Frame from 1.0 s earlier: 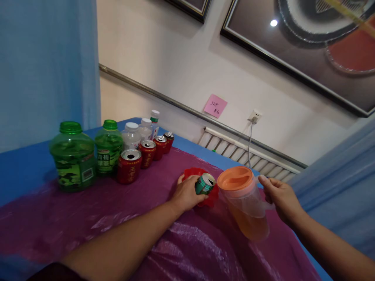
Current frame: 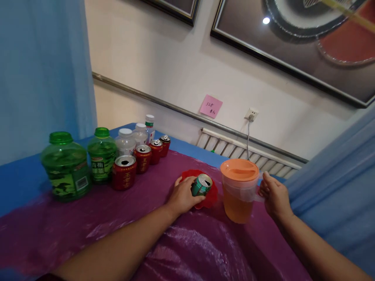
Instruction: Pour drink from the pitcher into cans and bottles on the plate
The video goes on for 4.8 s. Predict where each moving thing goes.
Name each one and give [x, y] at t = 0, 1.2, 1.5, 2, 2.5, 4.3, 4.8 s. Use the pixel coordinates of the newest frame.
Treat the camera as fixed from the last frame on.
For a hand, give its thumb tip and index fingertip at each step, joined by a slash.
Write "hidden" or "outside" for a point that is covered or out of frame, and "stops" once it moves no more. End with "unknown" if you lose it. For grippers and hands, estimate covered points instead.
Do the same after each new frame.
clear pitcher with orange lid: [239, 191] [247, 191] stops
green can: [201, 186] [199, 185] [203, 188] [214, 195] [281, 225] [277, 190] [277, 190]
left hand: [203, 198]/[201, 180] [202, 194]/[201, 175] [206, 197]/[204, 178] [212, 209]/[212, 181] [209, 197]/[210, 179] unknown
right hand: [266, 174]/[268, 190] [277, 211]/[286, 207] [215, 209]/[222, 189] [210, 203]/[217, 185] [280, 223]/[283, 217] [160, 219]/[162, 195] [107, 177]/[132, 162]

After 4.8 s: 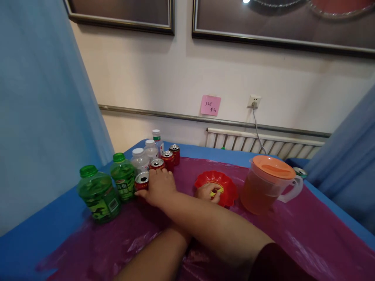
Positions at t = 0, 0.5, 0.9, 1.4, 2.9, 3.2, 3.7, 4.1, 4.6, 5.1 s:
clear pitcher with orange lid: [265, 185] [265, 185] [265, 185] [265, 185] [267, 181] [264, 180] [259, 181] [260, 184] [258, 186] [260, 187]
red can with gold lettering: [142, 184] [219, 175] [226, 182] [225, 187] [213, 179] [213, 179] [216, 181] [218, 182] stops
left hand: [218, 194]/[223, 190] [221, 188]/[221, 185] [218, 186]/[217, 183] [225, 194]/[222, 175] [220, 188]/[212, 176] [219, 188]/[212, 177] [221, 192]/[213, 180] [223, 194]/[214, 179] [224, 197]/[216, 182] [225, 198]/[216, 181]
right hand: [134, 194]/[151, 176] [216, 185]/[231, 166] [231, 191]/[243, 174] [231, 194]/[238, 173] [300, 175]/[290, 182] [295, 168]/[294, 182] [275, 157]/[284, 170] [270, 159]/[283, 172] [267, 160]/[281, 172] [266, 160]/[282, 172]

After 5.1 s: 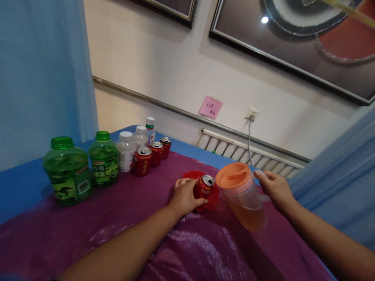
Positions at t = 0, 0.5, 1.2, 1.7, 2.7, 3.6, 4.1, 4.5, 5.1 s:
right hand: [254, 171]/[265, 185] [252, 170]/[265, 184] [254, 169]/[267, 183] [254, 169]/[267, 182] [256, 168]/[270, 182] stops

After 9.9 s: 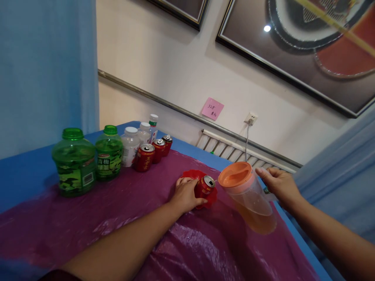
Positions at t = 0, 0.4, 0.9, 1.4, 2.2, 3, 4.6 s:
clear pitcher with orange lid: [247, 197] [242, 199] [236, 187] [241, 189] [243, 186] stops
red can with gold lettering: [204, 187] [204, 187] [203, 183] [201, 181] [215, 200] [222, 218] [286, 204]
left hand: [206, 203]/[200, 185] [206, 202]/[200, 186] [205, 198]/[199, 183] [203, 193]/[198, 178] [215, 214]/[215, 188] [218, 231]/[223, 201] [210, 198]/[212, 189]
right hand: [255, 169]/[269, 183] [253, 173]/[264, 187] [259, 174]/[261, 188] [267, 186]/[260, 195] [212, 212]/[224, 191] [219, 226]/[233, 207] [281, 200]/[289, 203]

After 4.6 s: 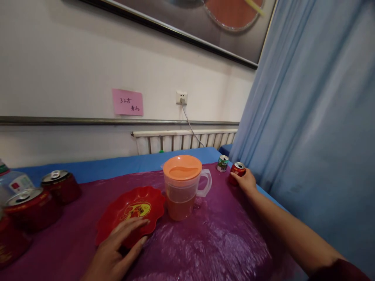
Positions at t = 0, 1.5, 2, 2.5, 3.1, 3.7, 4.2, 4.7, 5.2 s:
clear pitcher with orange lid: [182, 187] [182, 187] [182, 187] [182, 187] [182, 187] [182, 187] [182, 187] [182, 187] [181, 195]
red can with gold lettering: [6, 238] [6, 238] outside [131, 216] [137, 228] [141, 231] [138, 234] [132, 227] [136, 221]
left hand: [145, 239]/[148, 222] [122, 233]/[127, 225] unknown
right hand: [232, 172]/[239, 169] outside outside [121, 238]/[117, 214] [140, 247]/[131, 219] [133, 251]/[140, 215] [133, 258]/[133, 219] [151, 250]/[150, 213] [204, 183]/[204, 190]

